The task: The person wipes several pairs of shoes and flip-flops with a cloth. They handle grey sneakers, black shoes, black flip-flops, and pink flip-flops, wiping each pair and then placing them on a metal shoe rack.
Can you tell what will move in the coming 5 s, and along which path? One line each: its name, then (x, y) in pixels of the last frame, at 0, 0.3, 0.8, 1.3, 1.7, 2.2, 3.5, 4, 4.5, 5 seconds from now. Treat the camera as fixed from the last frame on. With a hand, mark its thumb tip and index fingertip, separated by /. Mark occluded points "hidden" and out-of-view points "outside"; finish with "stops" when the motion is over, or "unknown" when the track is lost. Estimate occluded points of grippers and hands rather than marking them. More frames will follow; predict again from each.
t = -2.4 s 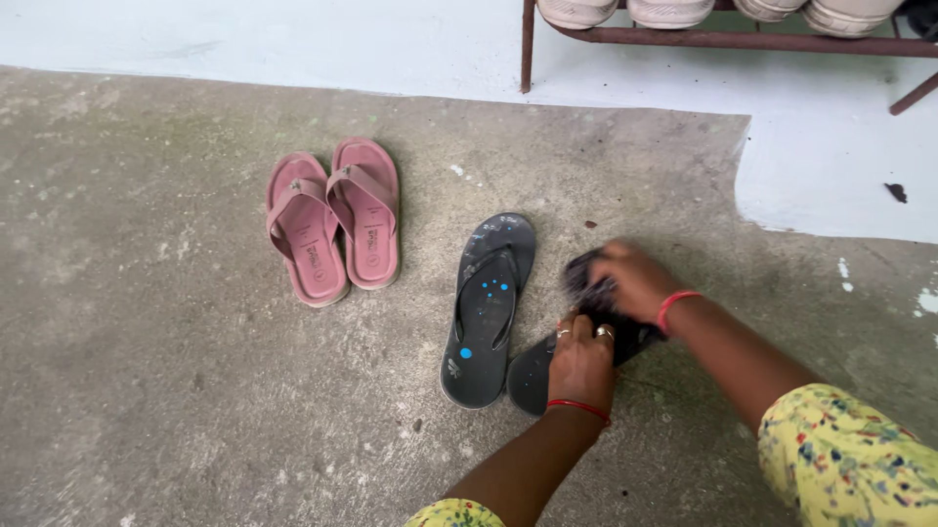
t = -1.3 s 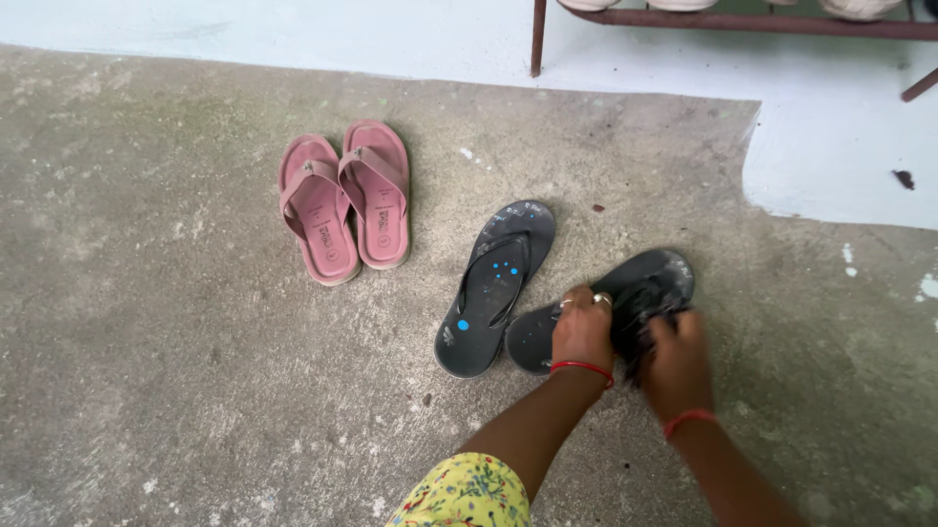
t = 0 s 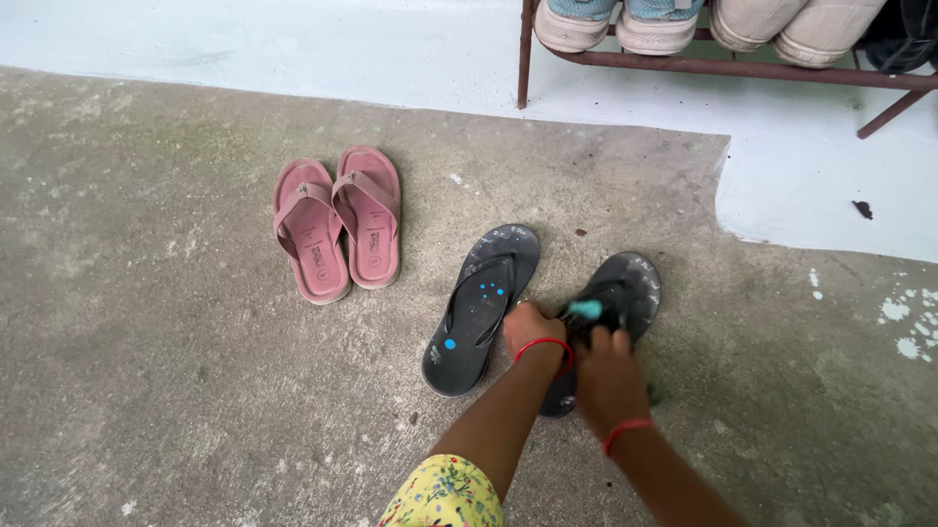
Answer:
black flip-flop with blue dots: (481, 307) (481, 307) (486, 308) (490, 304) (494, 301) (490, 305) (548, 218) outside outside outside
plain black flip-flop: (601, 329) (590, 322) (586, 326) (586, 326) (586, 326) (586, 326) (650, 237) outside outside outside
dark patterned cloth with teal and pink patches: (595, 319) (569, 446) (483, 291) (457, 378) (469, 355) (498, 429) hidden hidden hidden hidden
left hand: (557, 323)/(548, 317) (563, 322)/(537, 320) (459, 304)/(444, 302) (457, 307)/(443, 310) (462, 304)/(444, 309) (471, 318)/(433, 327) (528, 254)/(512, 262) outside/(628, 32) outside outside
right hand: (583, 364)/(580, 343) (573, 430)/(554, 412) (498, 307)/(484, 286) (473, 395)/(448, 379) (486, 362)/(464, 344) (501, 461)/(501, 416) (686, 281)/(678, 289) outside outside outside

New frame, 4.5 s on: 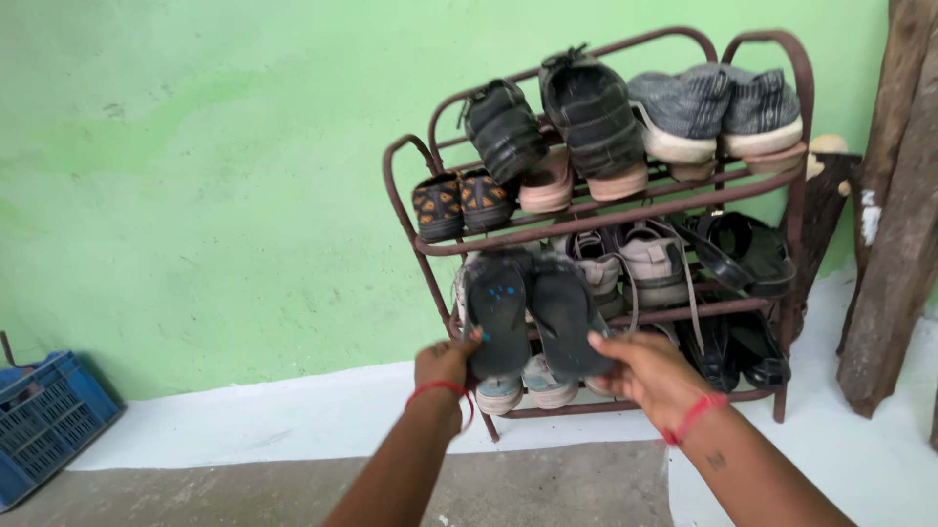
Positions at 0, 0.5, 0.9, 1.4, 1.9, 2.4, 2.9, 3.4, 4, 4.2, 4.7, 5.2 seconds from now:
black flip-flop with blue dots: (497, 310) (477, 266) (476, 257) (481, 248) (478, 253) (479, 266) (479, 266) hidden hidden hidden hidden hidden
plain black flip-flop: (566, 315) (533, 262) (532, 254) (531, 247) (527, 252) (527, 266) (527, 266) hidden hidden hidden hidden hidden
left hand: (480, 328)/(476, 344) (455, 264)/(460, 282) (455, 252)/(456, 266) (493, 252)/(459, 262) (500, 267)/(466, 266) (496, 334)/(463, 308) (372, 502)/(349, 491) outside outside outside outside outside
right hand: (595, 340)/(595, 349) (551, 257)/(554, 267) (540, 248)/(540, 266) (529, 260)/(548, 247) (527, 281)/(551, 250) (526, 317)/(536, 294) (397, 479)/(406, 474) outside outside outside outside outside

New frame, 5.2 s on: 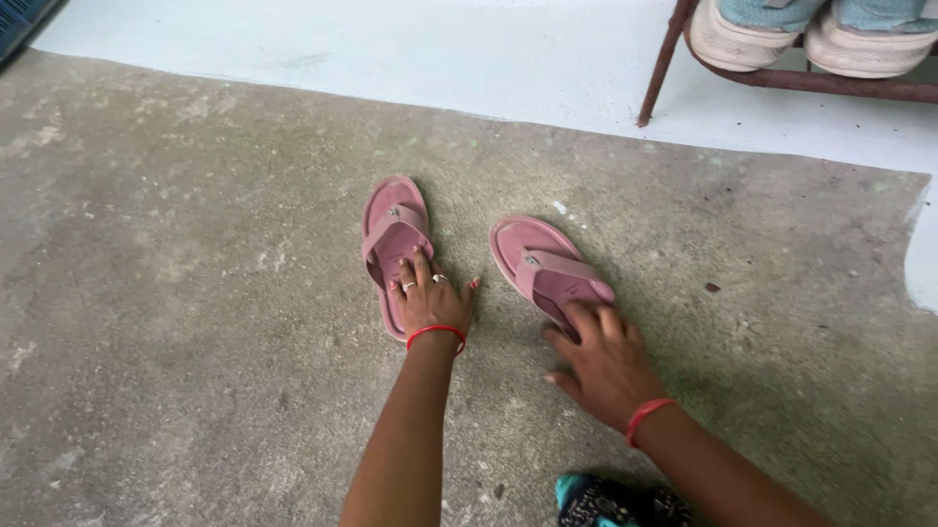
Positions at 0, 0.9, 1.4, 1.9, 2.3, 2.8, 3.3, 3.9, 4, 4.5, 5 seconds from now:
dark patterned cloth with teal and pink patches: (616, 504) (616, 504) outside (685, 406) (624, 355) (665, 392) (797, 392) (639, 371) (628, 355) (664, 403) (627, 344)
pink flip-flop: (397, 256) (540, 354) (557, 377) stops
pink flip-flop: (557, 278) (681, 369) (715, 398) (701, 378) (683, 371) (705, 382) (735, 399) (723, 373) (722, 372) (730, 385) (722, 378)
left hand: (477, 277)/(433, 272) (644, 420)/(589, 398) (588, 458)/(566, 417) (656, 393)/(612, 346) (635, 378)/(610, 342) (646, 398)/(622, 350) (672, 420)/(650, 354) (727, 448)/(653, 377) (728, 452)/(652, 378) (732, 458)/(649, 374) (722, 457)/(646, 373)
right hand: (552, 377)/(554, 330) (656, 502)/(682, 441) outside (770, 509)/(733, 443) (690, 422)/(664, 370) (732, 481)/(722, 433) (876, 452)/(846, 405) (714, 398)/(686, 374) (696, 369)/(670, 352) (746, 422)/(703, 405) (699, 373)/(668, 360)

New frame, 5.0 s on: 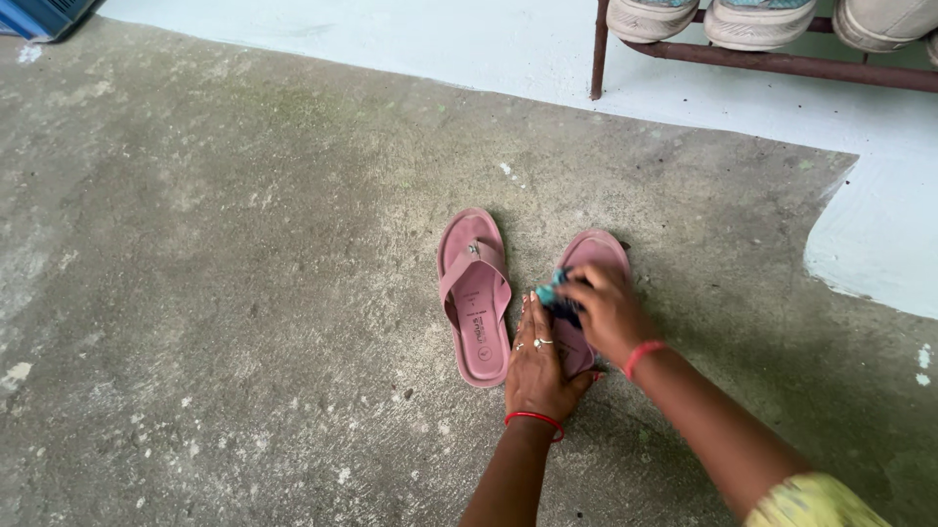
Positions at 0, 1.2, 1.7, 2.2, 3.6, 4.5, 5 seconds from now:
dark patterned cloth with teal and pink patches: (563, 300) (585, 296) (579, 385) (564, 355) (573, 230) (655, 362) (450, 331)
pink flip-flop: (586, 305) (581, 308) (583, 313) (584, 310) (577, 312) (596, 320) (594, 329)
left hand: (590, 379)/(531, 298) (596, 376)/(539, 326) (558, 367)/(518, 310) (574, 363)/(521, 314) (586, 365)/(544, 298) (591, 380)/(544, 308) (446, 358)/(424, 329)
right hand: (585, 309)/(560, 295) (608, 310)/(580, 299) (567, 362)/(548, 353) (587, 370)/(568, 364) (602, 258)/(565, 233) (654, 340)/(638, 310) (498, 320)/(498, 303)

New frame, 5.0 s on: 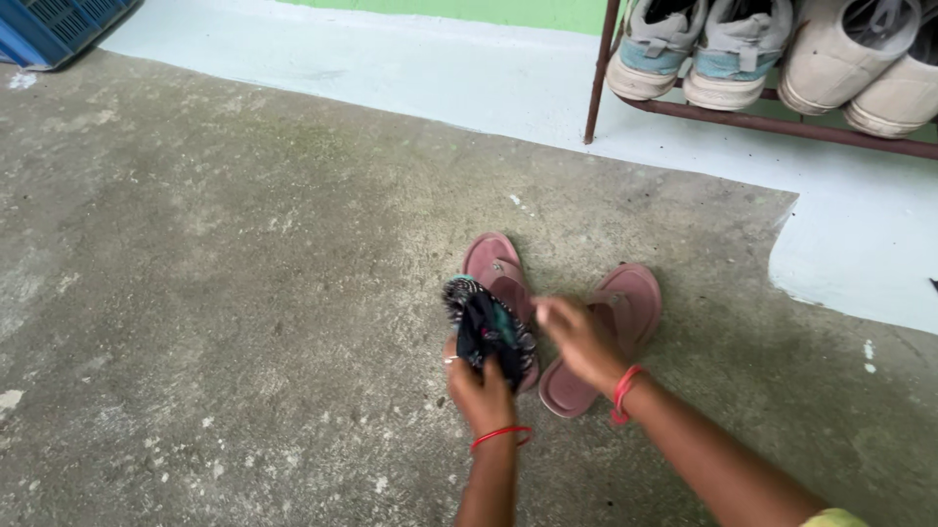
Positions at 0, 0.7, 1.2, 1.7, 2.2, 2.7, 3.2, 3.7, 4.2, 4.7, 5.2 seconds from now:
dark patterned cloth with teal and pink patches: (491, 331) (501, 284) (512, 309) (548, 347) (499, 269) (476, 321) (526, 316) (497, 242) (692, 260) (748, 356) (748, 356)
left hand: (489, 355)/(466, 330) (538, 297)/(516, 291) (544, 338)/(526, 318) (508, 315)/(497, 297) (539, 347)/(461, 309) (533, 349)/(483, 299) (536, 348)/(461, 294) (540, 346)/(457, 297) (535, 343)/(460, 306) (523, 363)/(471, 357) (525, 368)/(481, 363)
right hand: (540, 317)/(533, 306) (532, 398)/(528, 351) (537, 397)/(533, 354) (556, 351)/(540, 302) (493, 306)/(478, 273) (499, 320)/(464, 323) (529, 320)/(527, 307) (495, 254)/(478, 240) (696, 291)/(686, 260) (579, 391)/(605, 418) (563, 392)/(607, 382)

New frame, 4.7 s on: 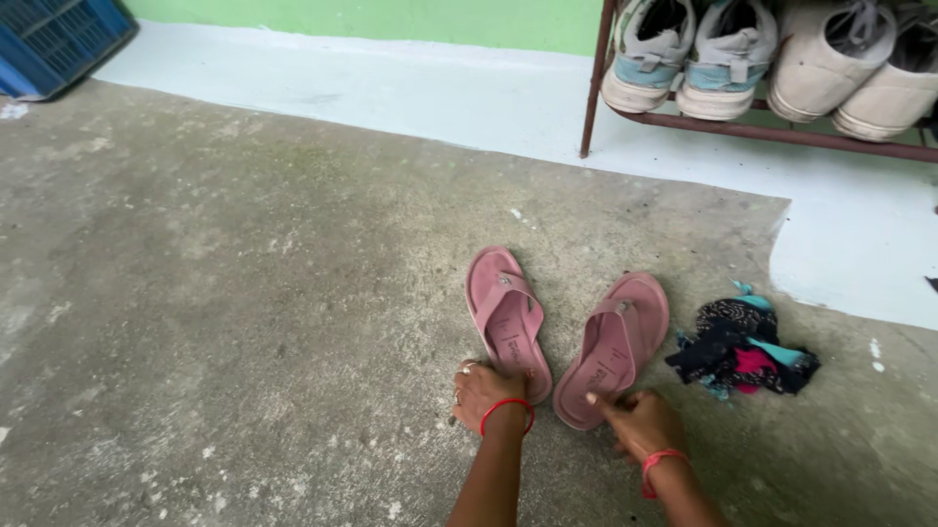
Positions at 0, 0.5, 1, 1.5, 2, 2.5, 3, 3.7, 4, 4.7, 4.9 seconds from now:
pink flip-flop: (507, 324) (500, 322) (513, 313) (553, 234) (737, 159) outside outside outside outside outside outside
pink flip-flop: (613, 350) (591, 340) (586, 333) (635, 259) (809, 208) outside outside outside outside outside outside
left hand: (529, 371)/(476, 370) (530, 376)/(485, 375) (527, 349)/(494, 354) (562, 274)/(528, 278) (736, 192)/(680, 199) outside/(901, 137) outside outside outside/(928, 68) outside/(887, 47) outside/(887, 45)
right hand: (586, 395)/(612, 420) (568, 398)/(609, 385) (584, 379)/(598, 371) (658, 310)/(654, 300) (887, 251)/(850, 245) outside outside outside outside outside outside

